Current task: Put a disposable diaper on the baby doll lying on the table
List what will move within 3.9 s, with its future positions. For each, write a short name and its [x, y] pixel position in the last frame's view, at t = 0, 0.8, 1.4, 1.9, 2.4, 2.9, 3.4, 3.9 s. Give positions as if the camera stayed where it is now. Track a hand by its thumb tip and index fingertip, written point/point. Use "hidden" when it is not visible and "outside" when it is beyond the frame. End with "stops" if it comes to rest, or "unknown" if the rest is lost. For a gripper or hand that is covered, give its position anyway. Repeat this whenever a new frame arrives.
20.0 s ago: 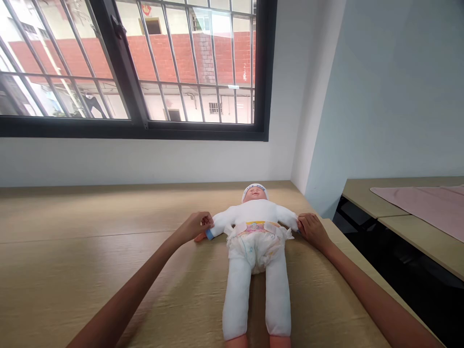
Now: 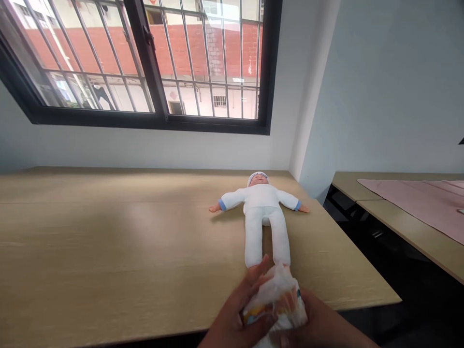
baby doll in white outfit: [262, 209] [262, 209] [262, 209] [255, 207] [252, 206] [255, 194] [258, 179] [254, 177]
white disposable diaper: [276, 304] [270, 280] [288, 280] [302, 273] [299, 264] [297, 259] [256, 261] [253, 242]
left hand: [273, 313]/[265, 260] [251, 271]/[247, 258] [242, 263]/[247, 256] [245, 257]/[263, 260] [231, 243]/[264, 243] [245, 192]/[276, 194] [253, 164]/[273, 170] [247, 161]/[269, 172]
right hand: [279, 346]/[260, 298] [280, 266]/[271, 256] [297, 262]/[289, 257] [324, 259]/[311, 254] unknown

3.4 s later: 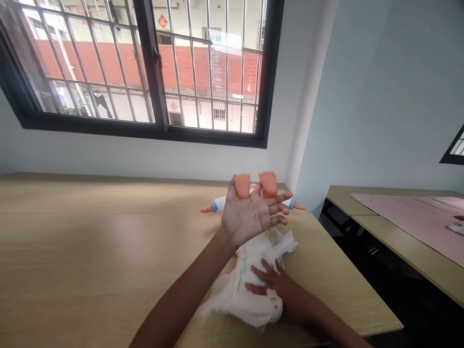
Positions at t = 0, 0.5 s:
white disposable diaper: [250, 280] [248, 259]
right hand: [263, 315]/[245, 289] [259, 286]/[242, 270]

